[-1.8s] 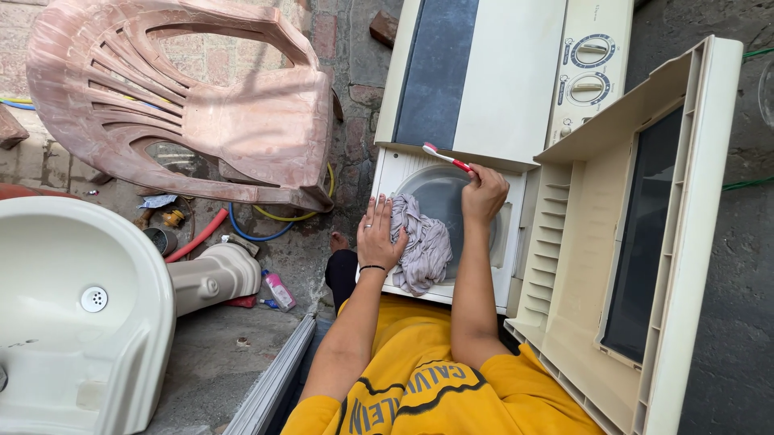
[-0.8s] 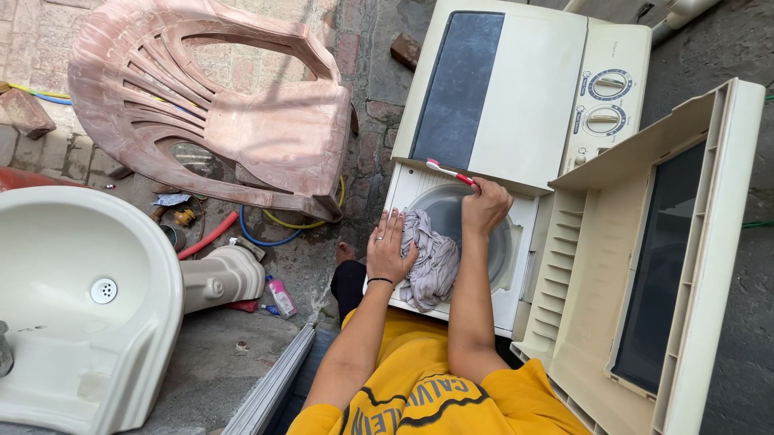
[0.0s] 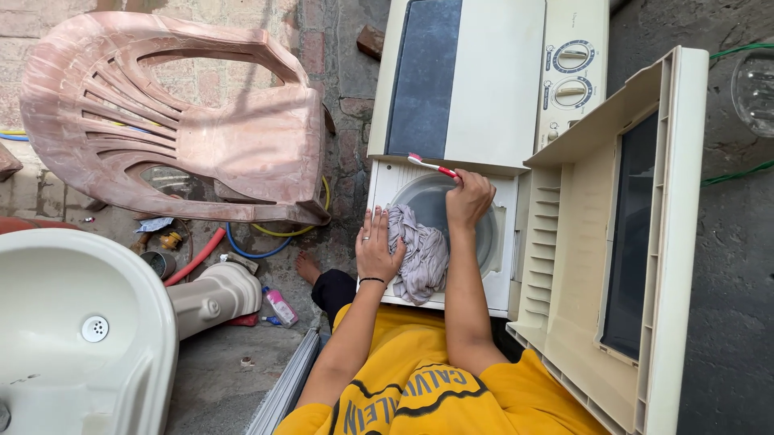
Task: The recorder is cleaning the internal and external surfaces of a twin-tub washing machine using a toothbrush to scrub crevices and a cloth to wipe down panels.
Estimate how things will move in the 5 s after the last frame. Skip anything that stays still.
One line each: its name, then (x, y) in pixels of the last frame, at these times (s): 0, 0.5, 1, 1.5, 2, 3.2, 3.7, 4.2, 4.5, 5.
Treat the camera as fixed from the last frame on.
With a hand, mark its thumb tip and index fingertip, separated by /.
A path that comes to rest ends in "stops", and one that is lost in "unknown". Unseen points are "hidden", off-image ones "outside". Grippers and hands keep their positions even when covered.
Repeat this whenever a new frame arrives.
red and white toothbrush: (439, 168) (451, 176) (378, 163) (349, 149) (368, 147) (367, 152) (370, 150) (388, 146) (407, 166) (423, 181)
left hand: (399, 240)/(384, 211) (398, 241)/(384, 201) (376, 218)/(390, 185) (370, 224)/(385, 182) (364, 224)/(382, 186) (362, 211)/(379, 172) (366, 207)/(385, 175) (366, 206)/(375, 183) (381, 161)/(373, 139) (393, 177)/(393, 137)
right hand: (459, 177)/(457, 171) (450, 193)/(451, 191) (368, 163)/(368, 160) (344, 144)/(346, 143) (357, 144)/(358, 142) (354, 147)/(358, 146) (362, 146)/(361, 145) (378, 140)/(372, 142) (404, 166)/(397, 158) (430, 185)/(418, 188)

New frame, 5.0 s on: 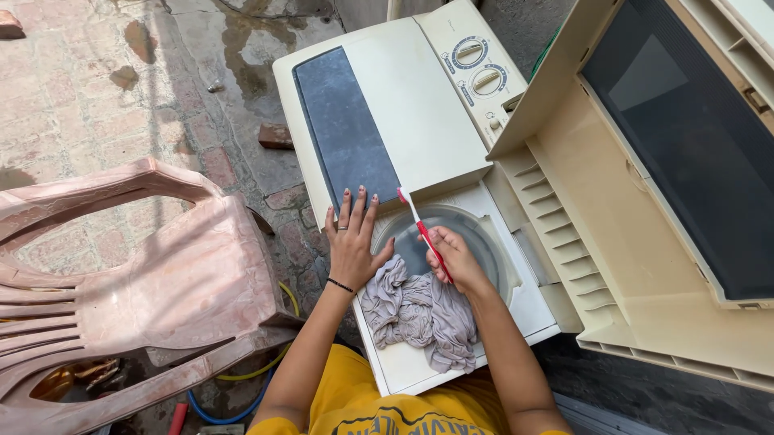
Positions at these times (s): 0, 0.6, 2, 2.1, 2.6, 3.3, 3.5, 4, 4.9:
red and white toothbrush: (422, 230) (441, 204) (433, 209) (433, 203) (472, 198) (445, 213) (425, 205) (398, 172) (399, 185)
left hand: (391, 239)/(374, 197) (385, 239)/(371, 198) (377, 236)/(359, 198) (376, 235)/(358, 197) (374, 239)/(355, 201) (373, 238)/(359, 201) (376, 233)/(363, 195) (375, 224)/(360, 185) (374, 226)/(358, 187)
right hand: (432, 231)/(420, 240) (446, 209)/(445, 217) (442, 217)/(447, 224) (441, 214)/(448, 217) (476, 208)/(480, 218) (442, 228)/(446, 226) (426, 220)/(430, 217) (404, 185)/(413, 184) (403, 195)/(415, 201)

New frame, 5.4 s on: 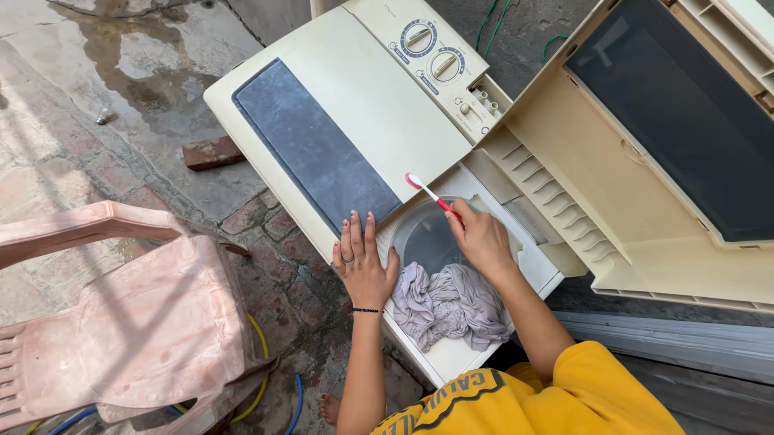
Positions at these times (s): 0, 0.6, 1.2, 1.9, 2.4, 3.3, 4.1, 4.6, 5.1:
red and white toothbrush: (439, 202) (463, 245) (388, 294) (360, 330) (364, 318) (360, 269) (317, 205) (313, 193) (311, 184)
light grey cloth: (449, 306) (449, 306) (450, 292) (407, 137) (442, 160) (459, 185) (424, 216) stops
cream wash tub lid with blue panel: (337, 124) (337, 124) (337, 124) (337, 124) (378, 131) (367, 130) (362, 116) (356, 109) (368, 100)
left hand: (390, 248)/(368, 216) (429, 262)/(404, 234) (394, 280)/(401, 273) (362, 314)/(368, 304) (369, 299)/(374, 291) (357, 253)/(364, 256) (316, 185)/(311, 184) (296, 171)/(312, 179) (304, 161)/(307, 172)
right hand: (449, 213)/(456, 215) (475, 252)/(479, 248) (492, 306)/(476, 283) (360, 115)/(360, 89) (411, 175)/(414, 143) (457, 175)/(499, 147) (422, 166)/(440, 159) (432, 166)/(424, 162) (429, 167)/(439, 163)

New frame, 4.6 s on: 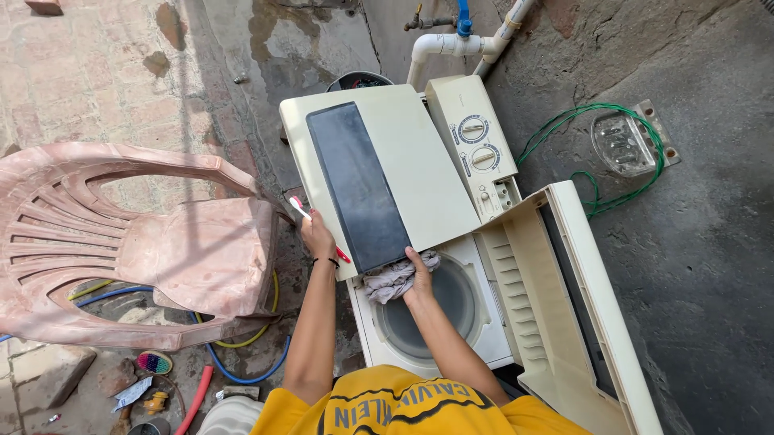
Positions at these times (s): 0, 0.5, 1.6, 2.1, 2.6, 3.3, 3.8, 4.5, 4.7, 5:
red and white toothbrush: (318, 228) (324, 215) (313, 327) (291, 382) (274, 376) (264, 402) (258, 389) (286, 395) (294, 385) (292, 390)
light grey cloth: (395, 278) (394, 276) (357, 311) (361, 280) (365, 265) (353, 180) (343, 210) (425, 359) (428, 327) (435, 317)
cream wash tub lid with blue panel: (379, 178) (394, 171) (383, 194) stops
left hand: (312, 209)/(322, 217) (325, 198)/(326, 204) (314, 309)/(318, 294) (289, 366)/(295, 346) (273, 360)/(280, 340) (261, 387)/(264, 372) (259, 379)/(261, 361) (290, 383)/(297, 366) (300, 382)/(308, 368) (301, 386)/(307, 373)
right hand: (407, 249)/(409, 240) (404, 249)/(418, 246) (356, 318)/(334, 309) (329, 285)/(329, 262) (350, 278)/(358, 247) (318, 163)/(318, 139) (303, 229)/(295, 215) (428, 345)/(446, 330) (431, 301)/(450, 285) (415, 287)/(427, 275)

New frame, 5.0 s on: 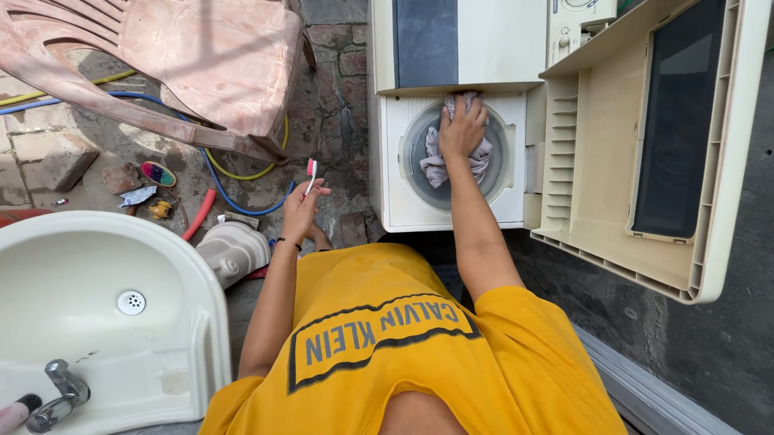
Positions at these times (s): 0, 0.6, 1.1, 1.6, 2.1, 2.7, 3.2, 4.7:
red and white toothbrush: (307, 191) (299, 189) (329, 179) (433, 179) (444, 168) (459, 184) (423, 170) (348, 165)
light grey cloth: (457, 145) (458, 197) (480, 199) (493, 166) (493, 166) (493, 166) (493, 166) (469, 188)
left hand: (316, 187)/(322, 179) (310, 184)/(316, 176) (335, 182)/(339, 168) (428, 182)/(431, 168) (400, 210)/(415, 175) (401, 213)/(413, 176) (433, 179)/(436, 179) (356, 169)/(364, 169)
right hand: (444, 107)/(458, 95) (451, 205)/(445, 180) (502, 178)/(509, 170) (435, 197)/(439, 186) (447, 176)/(452, 178) (456, 194)/(458, 196) (434, 194)/(432, 183) (488, 161)/(494, 166)

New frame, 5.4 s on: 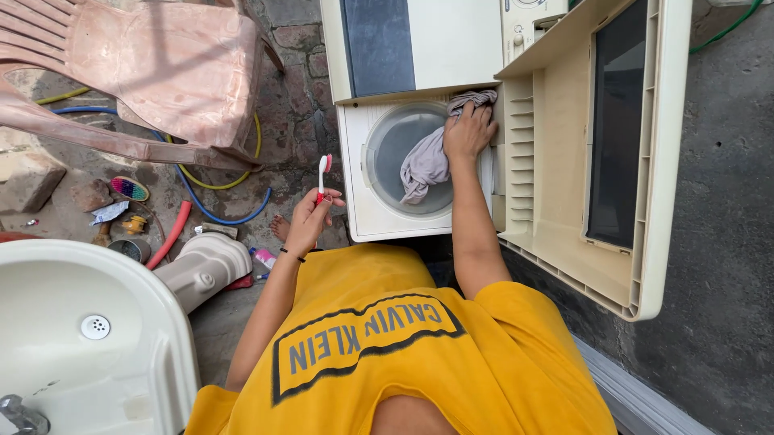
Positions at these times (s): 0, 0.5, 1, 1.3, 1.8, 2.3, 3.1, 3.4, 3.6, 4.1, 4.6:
red and white toothbrush: (322, 193) (312, 192) (277, 196) (262, 205) (290, 187) (317, 178) (319, 169) (314, 177) (301, 177) (285, 193) (307, 184)
light grey cloth: (443, 143) (441, 203) (333, 184) (314, 141) (340, 242) (394, 196) (450, 214) (474, 214) (410, 214) (352, 226) (375, 221)
left hand: (327, 197)/(337, 194) (319, 195)/(328, 194) (285, 200)/(294, 196) (270, 206)/(279, 201) (297, 189)/(306, 185) (325, 181)/(333, 177) (327, 173)/(339, 168) (320, 180)/(333, 175) (308, 178)/(321, 172) (291, 192)/(303, 187) (312, 178)/(325, 175)
right hand: (454, 115)/(467, 107) (449, 210)/(463, 199) (346, 173)/(340, 163) (327, 152)/(324, 131) (369, 251)/(358, 240) (396, 169)/(408, 148) (454, 232)/(452, 218) (465, 229)/(469, 214) (409, 235)/(405, 219) (369, 203)/(365, 184) (393, 234)/(375, 218)

